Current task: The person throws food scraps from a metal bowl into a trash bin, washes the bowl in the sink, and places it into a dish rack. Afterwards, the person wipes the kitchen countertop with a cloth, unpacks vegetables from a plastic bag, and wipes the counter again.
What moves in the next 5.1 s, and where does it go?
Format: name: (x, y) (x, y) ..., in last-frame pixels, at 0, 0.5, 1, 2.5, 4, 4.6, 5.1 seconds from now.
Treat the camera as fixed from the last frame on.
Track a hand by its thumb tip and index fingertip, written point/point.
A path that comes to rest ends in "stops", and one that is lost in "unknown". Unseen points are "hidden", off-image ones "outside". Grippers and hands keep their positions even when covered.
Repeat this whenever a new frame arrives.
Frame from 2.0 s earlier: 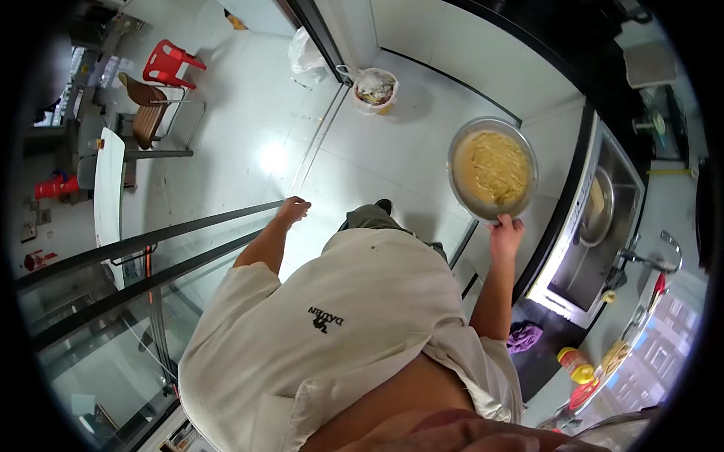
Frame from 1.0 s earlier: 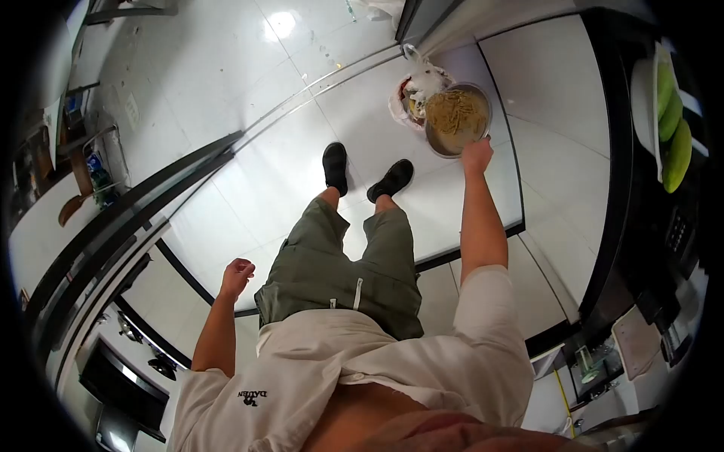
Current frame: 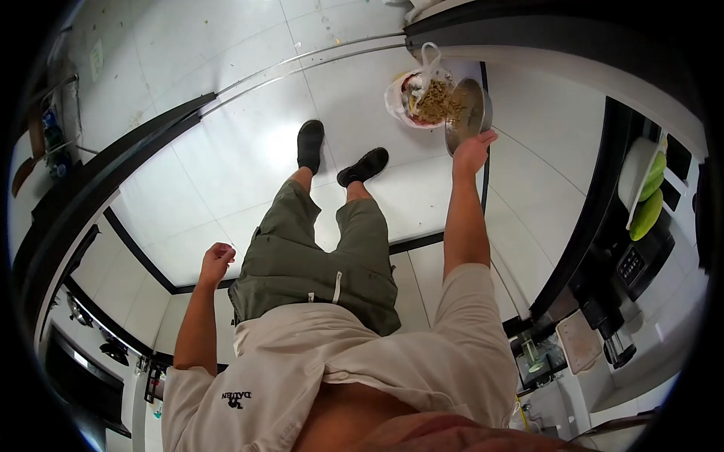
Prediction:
small steel bowl: (466, 116) (463, 114) (472, 125) (424, 386) (406, 364) stops
left hand: (233, 252)/(232, 250) (233, 246)/(232, 247) (229, 239)/(227, 238) (419, 245)/(414, 242) (471, 336)/(476, 331) (479, 338)/(481, 335) (479, 349)/(478, 348)
right hand: (471, 141)/(493, 130) (468, 141)/(491, 129) (473, 149)/(497, 148) (404, 396)/(407, 393) (414, 362)/(414, 350) (433, 348)/(426, 346) (439, 356)/(430, 353)

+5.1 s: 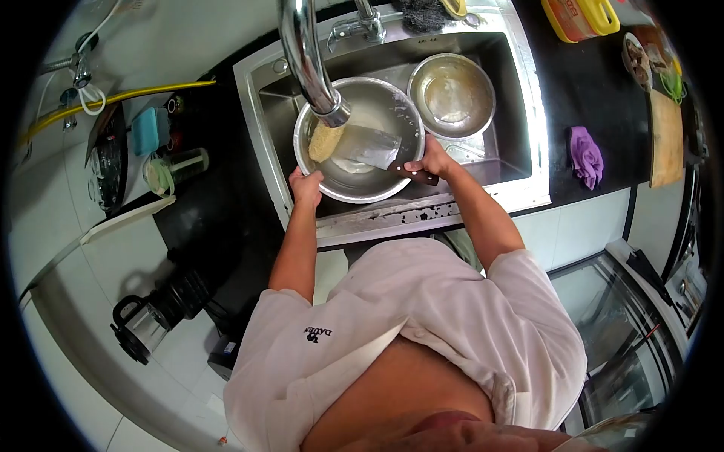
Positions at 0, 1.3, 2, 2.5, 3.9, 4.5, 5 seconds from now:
left hand: (322, 175)/(317, 159) (324, 174)/(320, 160) (318, 175)/(315, 162) (325, 170)/(320, 161) (422, 177)/(414, 168) (426, 175)/(420, 169) (433, 180)/(426, 173)
right hand: (407, 167)/(413, 133) (419, 167)/(418, 139) (415, 168)/(411, 141) (409, 162)/(416, 133) (463, 119)/(467, 108) (447, 94)/(444, 76) (421, 30)/(416, 7)

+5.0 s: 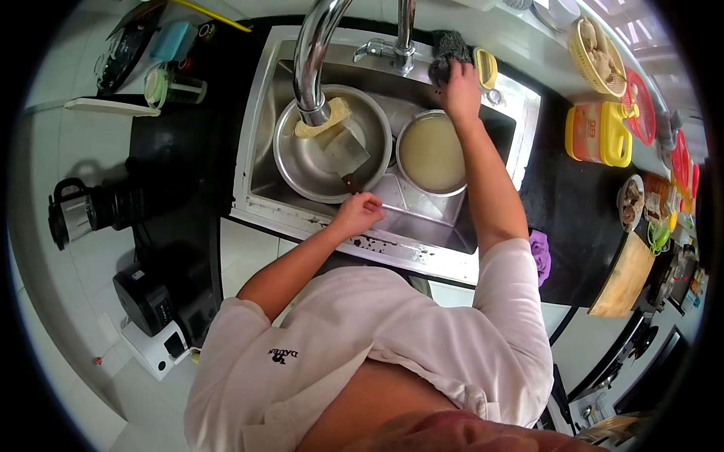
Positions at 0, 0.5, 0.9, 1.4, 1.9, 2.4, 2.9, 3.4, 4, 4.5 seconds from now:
steel wool scrubber: (446, 69) (479, 67) (478, 67) (502, 94) (505, 194) (493, 263) (506, 357) (547, 383) (507, 234) (461, 145)
left hand: (382, 215)/(379, 205) (382, 214)/(380, 204) (431, 128)/(437, 97) (439, 93)/(456, 67) (438, 105)/(453, 69) (437, 92)/(454, 68) (438, 92)/(453, 67) (452, 101)/(460, 75) (416, 181)/(411, 176) (413, 182)/(405, 172)
right hand: (443, 82)/(451, 61) (492, 63)/(489, 57) (473, 67)/(480, 64) (495, 95)/(503, 86) (499, 195)/(519, 185) (491, 269)/(501, 248) (503, 362)/(516, 346) (540, 388)/(559, 374) (433, 180)/(435, 177) (452, 152)/(454, 154)

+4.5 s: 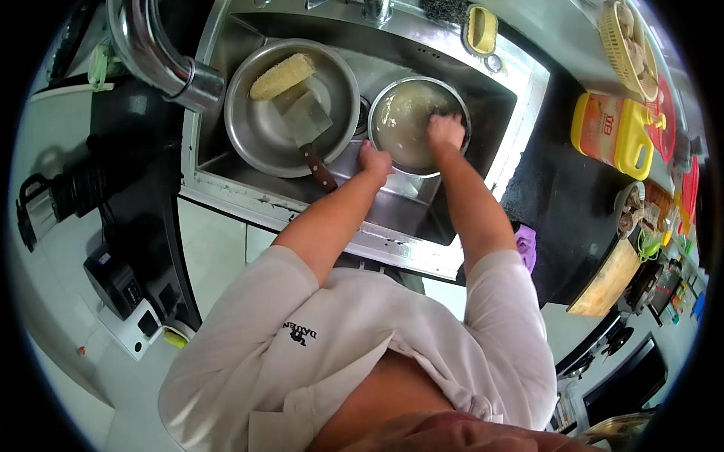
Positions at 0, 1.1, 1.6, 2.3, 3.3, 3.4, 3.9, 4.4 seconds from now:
small steel bowl: (419, 125) (416, 135) (411, 141) (409, 151) (407, 146) (407, 151) (401, 152) (408, 137)
steel wool scrubber: (446, 114) (461, 105) (433, 98) (443, 115) (415, 131) (409, 138) (374, 177) (379, 171)
left hand: (384, 154)/(376, 141) (379, 156)/(373, 147) (397, 159)/(388, 133) (394, 116)/(398, 104) (392, 135)/(406, 104) (388, 134)/(402, 110) (400, 124)/(400, 115) (398, 116)/(400, 108)
right hand: (435, 122)/(437, 124) (456, 112)/(461, 115) (443, 107)/(442, 100) (445, 124)/(449, 122) (420, 143)/(419, 144) (403, 167)/(407, 167) (371, 192)/(371, 181) (381, 180)/(380, 173)

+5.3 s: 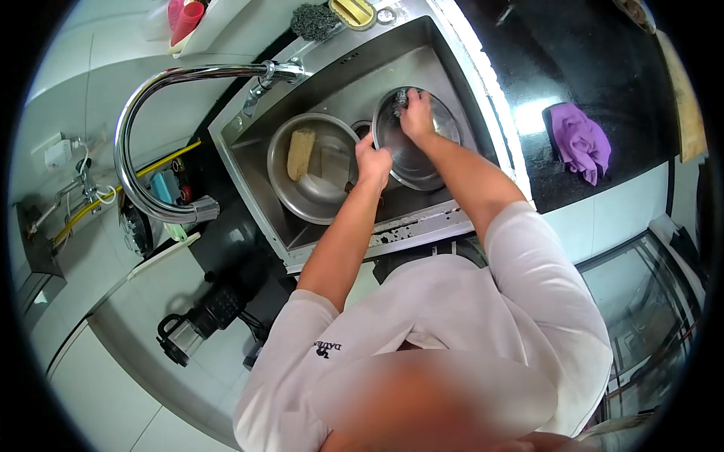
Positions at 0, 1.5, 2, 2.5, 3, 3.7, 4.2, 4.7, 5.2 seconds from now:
small steel bowl: (415, 138) (400, 132) (327, 143) (314, 176) (317, 176) (337, 162) (387, 127) (415, 136) (384, 120)
steel wool scrubber: (402, 102) (402, 95) (445, 166) (437, 171) (429, 177) stops
chrome gooseneck faucet: (135, 107) (135, 107) (135, 107) (135, 107) (178, 171) (194, 133) (216, 124) stops
left hand: (390, 149)/(392, 129) (376, 148)/(375, 119) (305, 173)/(301, 153) (296, 199)/(287, 181) (300, 196)/(290, 176) (317, 184)/(308, 164) (357, 148)/(349, 129) (383, 106)/(375, 111) (352, 92)/(364, 94)
right hand: (402, 106)/(409, 95) (407, 103)/(409, 90) (438, 146)/(439, 135) (268, 138)/(251, 124) (229, 206)/(226, 194) (249, 196)/(234, 175) (403, 181)/(404, 174) (420, 193)/(425, 187) (389, 115)/(409, 125)

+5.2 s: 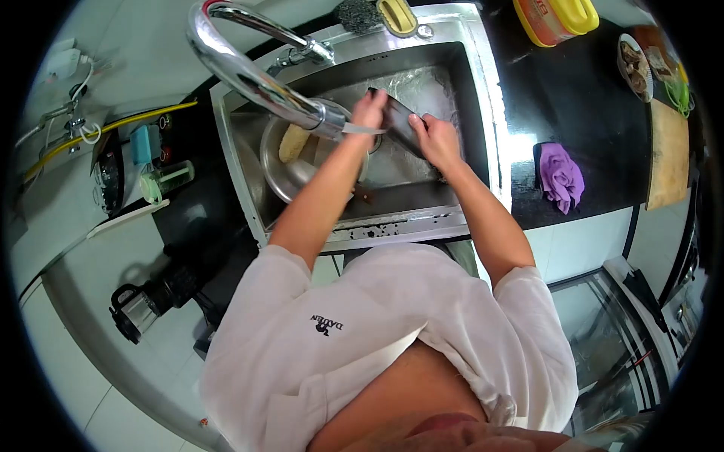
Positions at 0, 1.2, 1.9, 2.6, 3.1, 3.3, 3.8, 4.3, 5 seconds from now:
small steel bowl: (402, 122) (410, 122) (408, 121) (393, 130) (367, 123) (389, 124) (384, 140) (407, 129) (389, 141)
left hand: (379, 89)/(386, 94) (382, 117)/(362, 110) (359, 127)/(360, 130) (394, 141)/(368, 115) (406, 161)/(410, 140) (380, 173)/(374, 145) (410, 109)/(377, 89) (384, 186)/(383, 165) (384, 154)/(346, 117)
right hand: (411, 118)/(423, 132) (448, 101)/(437, 110) (445, 103)/(430, 113) (435, 126)/(425, 125) (416, 118)/(398, 120) (431, 122)/(427, 112) (431, 138)/(422, 135) (452, 129)/(444, 124) (411, 159)/(404, 164)

